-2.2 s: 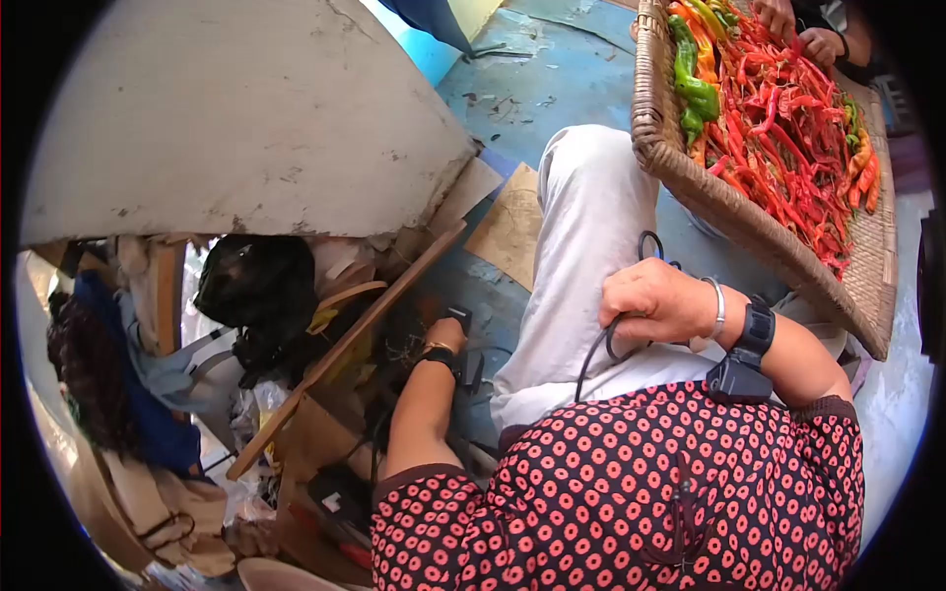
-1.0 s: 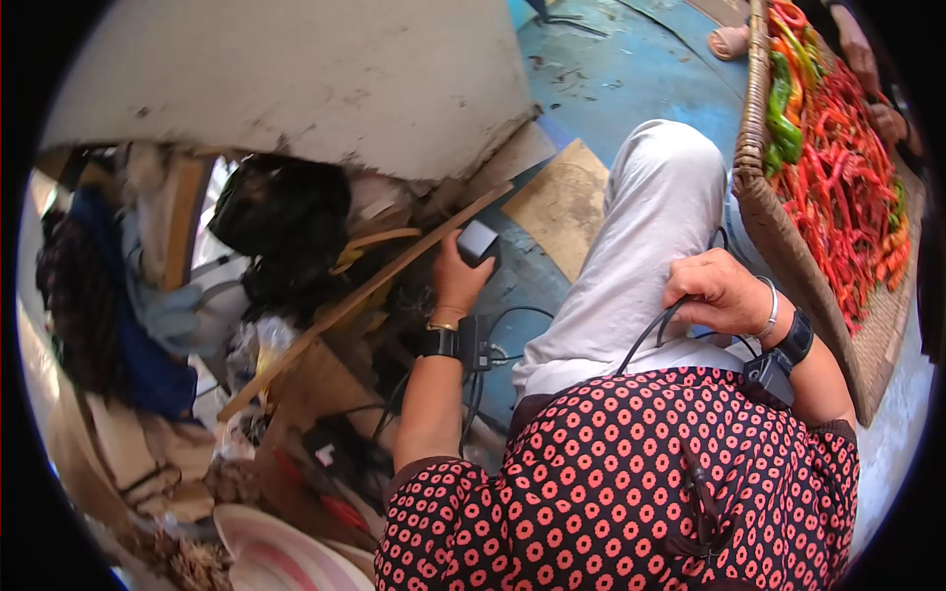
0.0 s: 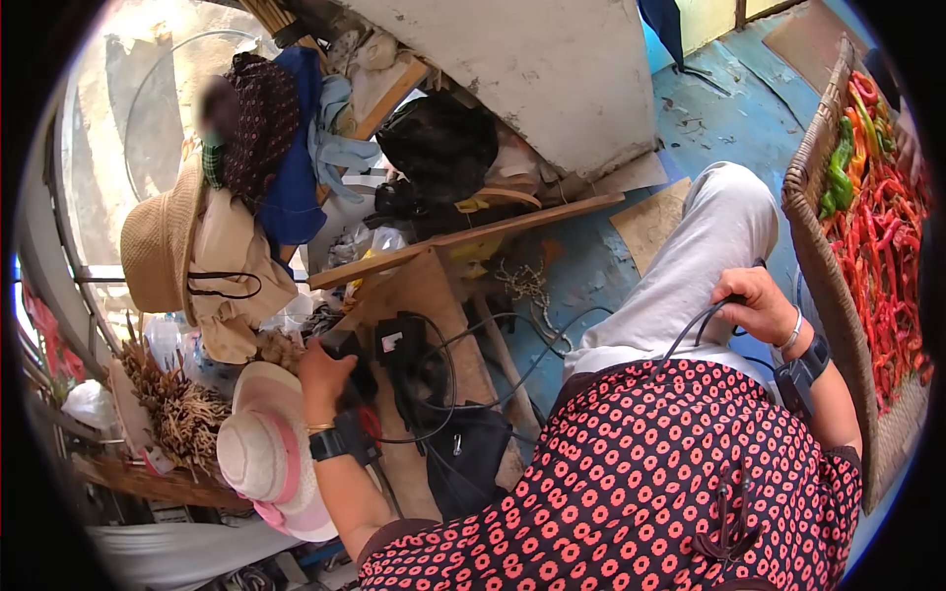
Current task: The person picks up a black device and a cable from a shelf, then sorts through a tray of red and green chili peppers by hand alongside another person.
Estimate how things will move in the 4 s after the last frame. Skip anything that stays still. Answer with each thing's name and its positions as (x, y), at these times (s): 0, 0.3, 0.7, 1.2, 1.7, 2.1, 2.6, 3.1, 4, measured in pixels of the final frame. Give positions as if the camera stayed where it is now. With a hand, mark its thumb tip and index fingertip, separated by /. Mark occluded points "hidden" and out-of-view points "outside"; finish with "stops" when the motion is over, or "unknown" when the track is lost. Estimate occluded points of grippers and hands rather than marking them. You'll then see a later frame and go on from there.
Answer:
small black device with screen: (340, 346) (366, 376) (373, 381) (369, 377) (378, 384) hidden hidden hidden hidden
black box with white label: (399, 340) (399, 340) (399, 340) (399, 340) (399, 340) (400, 337) (365, 336) (379, 315) (389, 326)
black cable: (701, 316) (693, 318) (693, 321) (689, 321) (691, 317) (698, 314) (695, 319) (712, 349) (680, 328)
left hand: (349, 357)/(319, 339) (373, 385)/(349, 366) (377, 385)/(362, 377) (370, 376)/(366, 370) (362, 349)/(353, 346) (394, 334)/(399, 336) (365, 332)/(350, 333) (385, 322)/(369, 313) (397, 319)/(386, 315)
right hand: (722, 315)/(721, 304) (720, 313)/(721, 301) (718, 314)/(720, 302) (712, 310)/(717, 302) (717, 310)/(719, 299) (719, 312)/(721, 301) (717, 318)/(716, 306) (733, 341)/(737, 318) (710, 312)/(711, 299)

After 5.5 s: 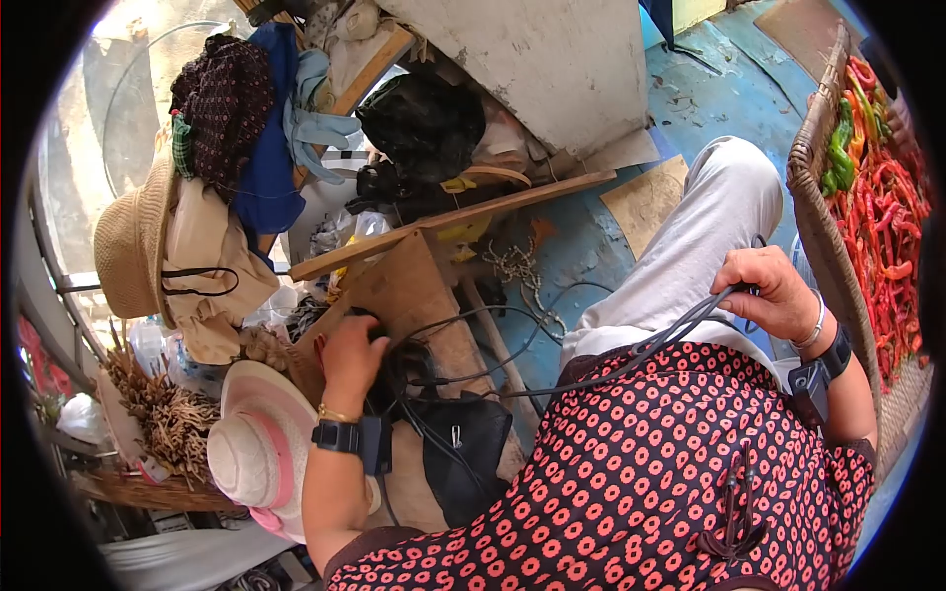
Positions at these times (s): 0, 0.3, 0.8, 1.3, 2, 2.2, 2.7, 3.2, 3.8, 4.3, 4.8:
small black device with screen: hidden hidden hidden (370, 369) (361, 378) (393, 385) (370, 385) (364, 380) (378, 391) stops
black cable: (680, 328) (683, 324) (682, 323) (671, 326) (664, 314) (663, 315) (662, 319) (664, 322) (662, 323) (662, 318) (661, 315)
left hand: (397, 354)/(388, 339) (373, 341)/(341, 318) (360, 321)/(345, 317) (391, 377)/(343, 363) (376, 394)/(352, 370) (404, 397)/(395, 384) (367, 390)/(353, 403) (380, 389)/(345, 395) (364, 393)/(356, 383) (377, 368)/(367, 372) (369, 381)/(370, 369)
right hand: (723, 311)/(723, 297) (722, 307)/(724, 295) (724, 296)/(724, 283) (725, 290)/(726, 276) (723, 279)/(725, 264) stops

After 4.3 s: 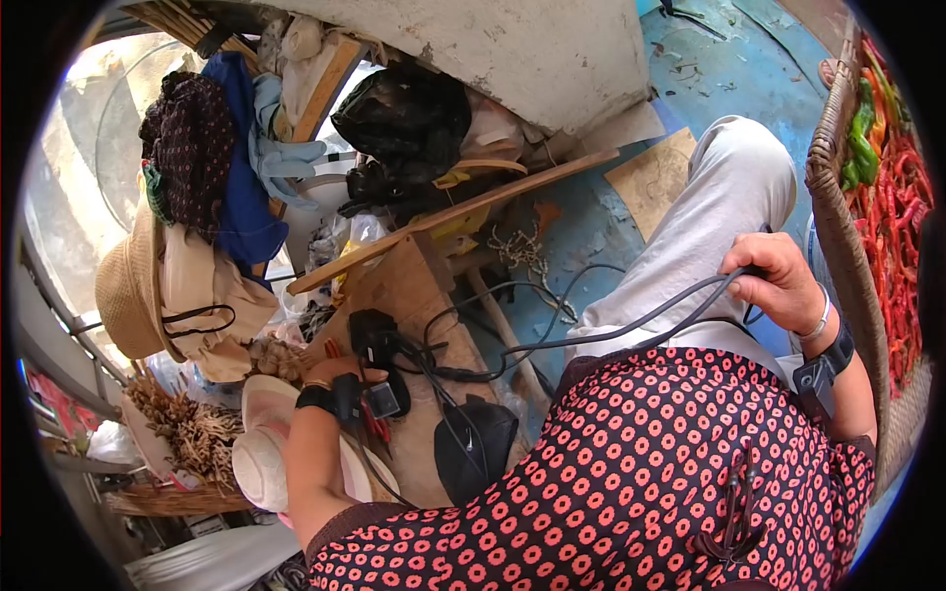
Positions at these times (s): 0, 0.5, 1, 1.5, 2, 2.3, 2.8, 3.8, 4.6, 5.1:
black cable: (668, 313) (667, 311) (674, 312) (676, 305) hidden hidden hidden (837, 460) stops
left hand: (383, 375)/(374, 377) (377, 388)/(378, 374) (405, 416)/(375, 380) (374, 412)/(366, 381) unknown

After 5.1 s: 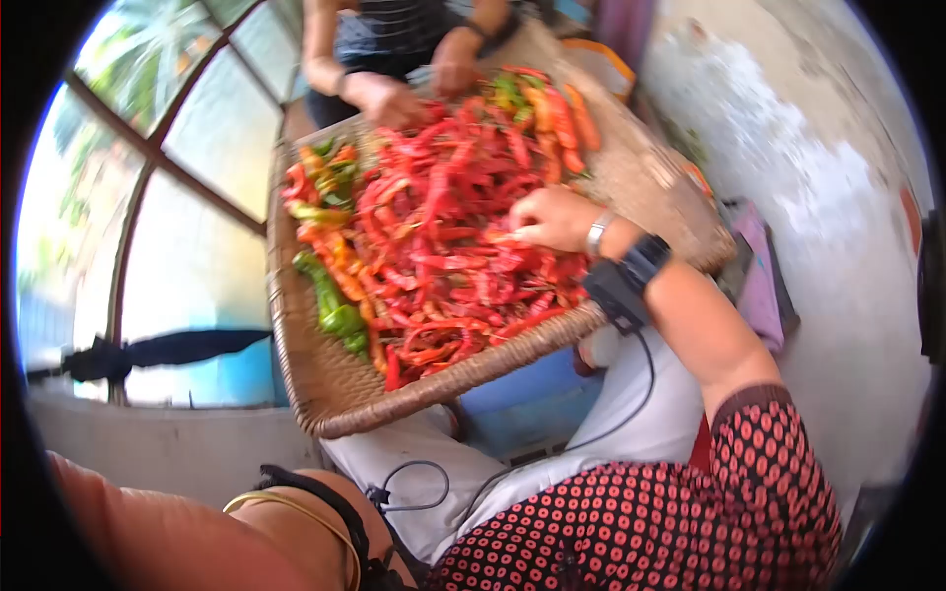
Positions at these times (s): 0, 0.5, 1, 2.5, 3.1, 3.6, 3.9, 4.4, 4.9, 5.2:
red chili pepper: hidden hidden hidden hidden (457, 203) (477, 210) (493, 234) hidden hidden hidden
right hand: (518, 240)/(523, 237) (546, 96)/(532, 100) (528, 248)/(511, 210) (530, 195)/(527, 202) (536, 227)/(532, 219) (530, 166)/(526, 144) (510, 232)/(507, 237) (511, 240)/(499, 217) (522, 219)/(513, 216) (529, 145)/(524, 131)

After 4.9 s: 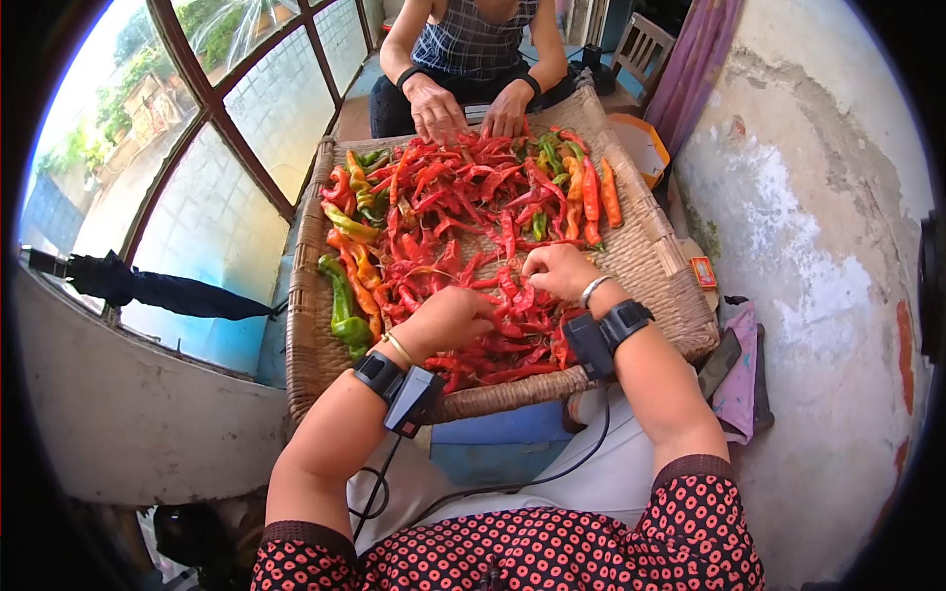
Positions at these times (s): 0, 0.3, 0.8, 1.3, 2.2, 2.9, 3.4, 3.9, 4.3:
left hand: (484, 331)/(488, 321) (484, 298)/(480, 298) (485, 296)/(482, 300) (451, 278)/(444, 263) (467, 287)/(460, 279) (454, 270)/(437, 238) (464, 312)/(473, 292) (486, 302)/(483, 300) (481, 295)/(478, 287)
right hand: (532, 278)/(526, 274) (555, 215)/(554, 199) (508, 302)/(502, 295) (523, 212)/(524, 202) (499, 270)/(488, 262) (481, 327)/(473, 304) (498, 304)/(495, 297) (488, 281)/(481, 275) (505, 280)/(490, 268)

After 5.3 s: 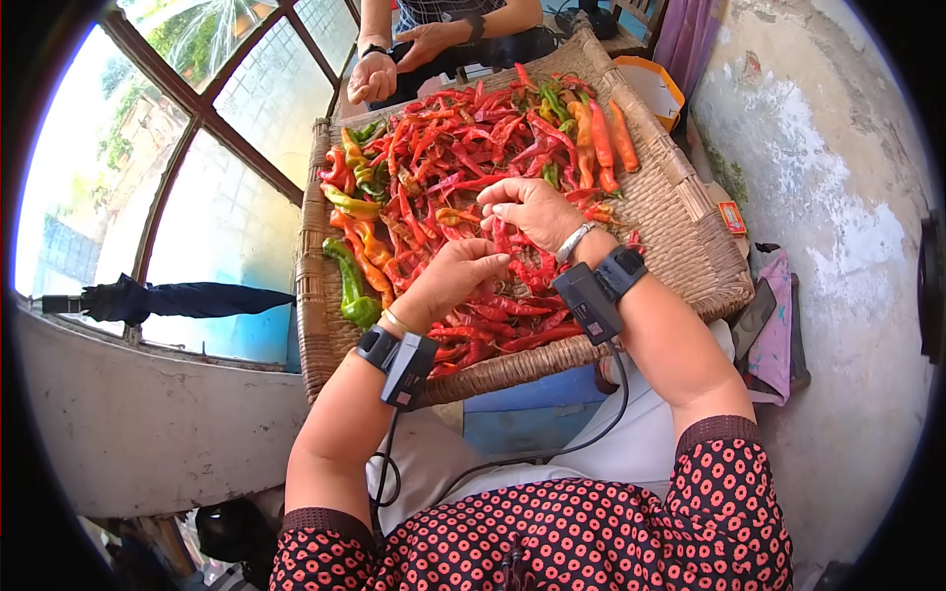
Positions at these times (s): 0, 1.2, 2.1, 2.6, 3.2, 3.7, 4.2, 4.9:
left hand: (507, 255)/(508, 265) (499, 281)/(507, 269) (470, 277)/(470, 269) (455, 271)/(452, 260) (457, 269)/(460, 257) (460, 263)/(463, 249) (470, 244)/(468, 235) (430, 260)/(408, 217)
right hand: (495, 205)/(482, 200) (536, 160)/(532, 151) (530, 210)/(529, 204) (512, 270)/(520, 253) (517, 210)/(521, 222) (550, 153)/(542, 169) (516, 185)/(515, 178) (517, 207)/(518, 186)

